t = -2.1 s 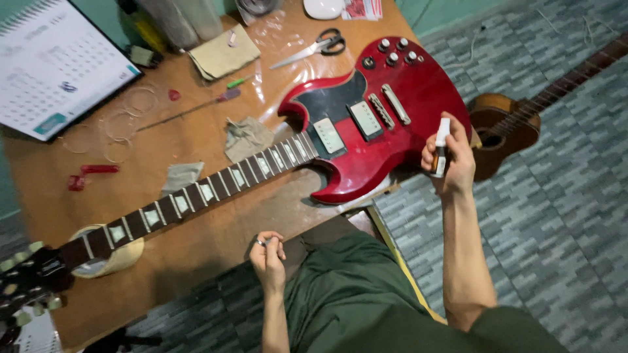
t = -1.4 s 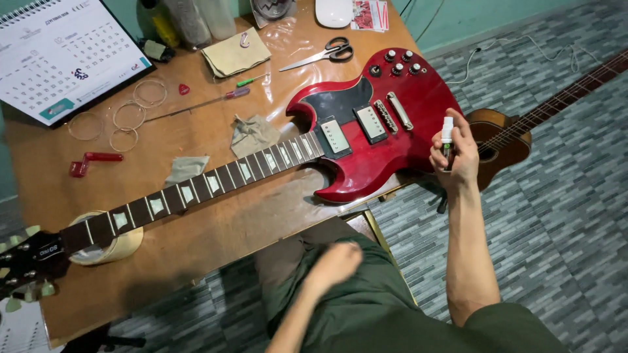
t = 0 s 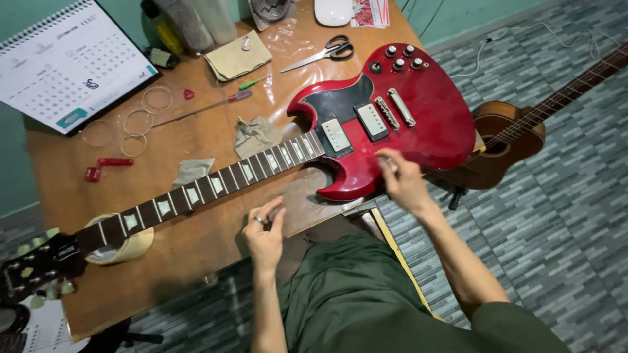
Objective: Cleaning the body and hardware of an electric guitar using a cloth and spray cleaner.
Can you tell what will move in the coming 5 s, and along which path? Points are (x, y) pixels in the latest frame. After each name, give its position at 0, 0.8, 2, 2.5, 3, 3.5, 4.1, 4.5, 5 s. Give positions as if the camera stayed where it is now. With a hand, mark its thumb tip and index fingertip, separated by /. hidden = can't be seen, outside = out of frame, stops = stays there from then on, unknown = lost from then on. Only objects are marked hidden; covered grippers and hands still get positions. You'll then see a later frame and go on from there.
small brown spray bottle with white top: (390, 165) (395, 98) (198, 207) (236, 196) (277, 184) (322, 171) (275, 252) (298, 237) (275, 215)
left hand: (283, 210)/(280, 202) (287, 209)/(280, 202) (276, 248)/(277, 259) (284, 261)/(268, 239) (290, 248)/(280, 237) (276, 243)/(266, 237) (260, 244)/(257, 232) (288, 234)/(286, 225) (282, 217)/(273, 200)
right hand: (377, 166)/(370, 155) (396, 86)/(390, 75) (196, 207)/(193, 196) (95, 256)/(93, 236) (207, 206)/(197, 189) (318, 169)/(313, 154) (278, 256)/(260, 241) (294, 240)/(279, 224) (279, 236)/(269, 198)

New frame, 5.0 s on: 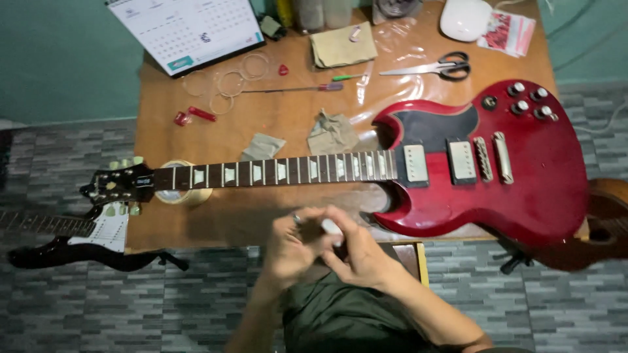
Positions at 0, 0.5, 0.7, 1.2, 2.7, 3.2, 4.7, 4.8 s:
small brown spray bottle with white top: (333, 233) (278, 100) stops
crumpled beige cleaning cloth: (332, 133) (332, 133) (325, 133) (331, 136) (456, 214) (419, 205) (394, 210) (458, 208)
left hand: (339, 239)/(337, 220) (281, 102)/(279, 89) (281, 104)/(278, 90) (284, 115)/(272, 98) (435, 222)/(449, 221) (376, 216)/(384, 208) (352, 193)/(391, 208) (349, 194)/(390, 209)
right hand: (326, 249)/(331, 211) (347, 137)/(340, 121) (330, 125)/(328, 116) (327, 119)/(326, 115) (469, 225)/(461, 223) (412, 227)/(433, 200) (379, 244)/(391, 208) (444, 214)/(474, 194)

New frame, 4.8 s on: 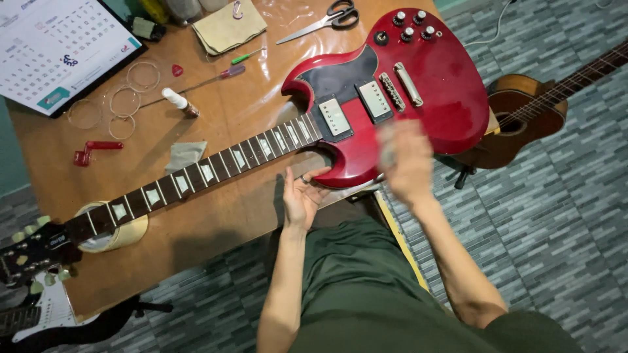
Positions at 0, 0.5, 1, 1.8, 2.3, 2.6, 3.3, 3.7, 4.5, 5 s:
crumpled beige cleaning cloth: (387, 145) (474, 114) (454, 101) (405, 130) (324, 181) (321, 134) (282, 117) hidden hidden (319, 85)
right hand: (375, 154)/(392, 126) (469, 121)/(492, 105) (438, 106)/(478, 89) (397, 144)/(424, 119) (317, 190)/(330, 154) (305, 154)/(325, 107) (280, 142)/(279, 99) (307, 152)/(305, 106) (304, 44)/(323, 72) (319, 105)/(322, 62)

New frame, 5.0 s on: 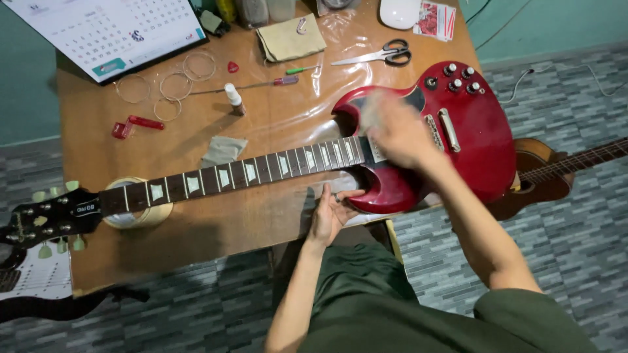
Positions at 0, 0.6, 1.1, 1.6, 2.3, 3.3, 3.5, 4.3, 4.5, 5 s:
crumpled beige cleaning cloth: (371, 115) (368, 111) (378, 98) (389, 96) (354, 122) (347, 116) (338, 106) (372, 146) (370, 135) (366, 129)
right hand: (367, 133)/(378, 95) (359, 135)/(382, 110) (356, 118)/(379, 91) (394, 98)/(399, 97) (369, 124)/(363, 128) (355, 124)/(353, 123) (345, 112)/(341, 111) (371, 166)/(363, 155) (365, 148)/(361, 145) (353, 150)/(361, 134)

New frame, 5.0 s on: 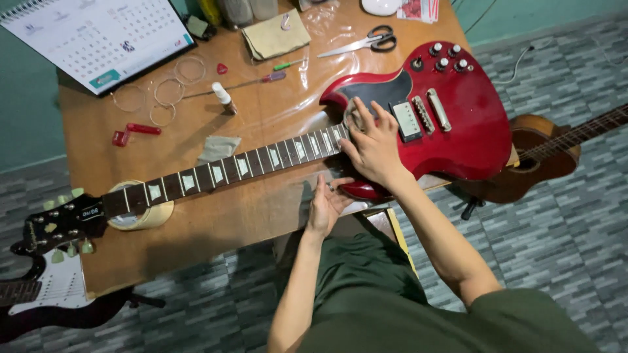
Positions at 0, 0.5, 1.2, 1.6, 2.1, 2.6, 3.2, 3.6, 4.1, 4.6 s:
crumpled beige cleaning cloth: (352, 116) (378, 108) (412, 130) (410, 135) (398, 99) (417, 108) (419, 111) (425, 102) hidden hidden
right hand: (340, 138)/(348, 121) (358, 129)/(378, 103) (397, 139)/(417, 119) (418, 150)/(409, 129) (395, 111)/(396, 101) (416, 117)/(416, 112) (434, 120)/(428, 112) (418, 115)/(424, 113) (423, 120)/(431, 119) (415, 111)/(432, 115)

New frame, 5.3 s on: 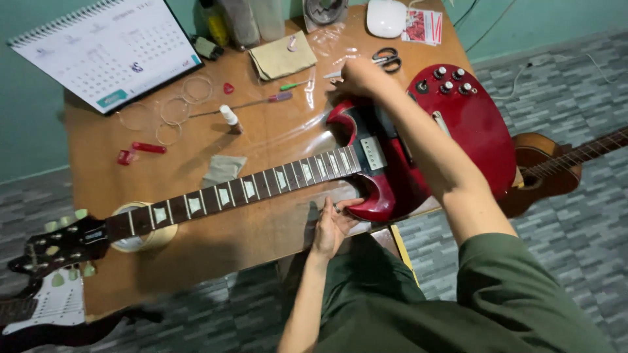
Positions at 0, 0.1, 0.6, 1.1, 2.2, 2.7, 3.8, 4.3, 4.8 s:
crumpled beige cleaning cloth: hidden hidden (427, 113) (424, 108) (413, 114) (423, 108) (418, 114) (431, 135) (435, 96)
right hand: (327, 97)/(347, 92) (374, 68)/(374, 78) (441, 131)/(426, 120) (431, 109)/(429, 109) (415, 126)/(411, 125) (428, 127)/(420, 122) (423, 115)/(414, 109) (435, 146)/(434, 143) (447, 97)/(448, 93)

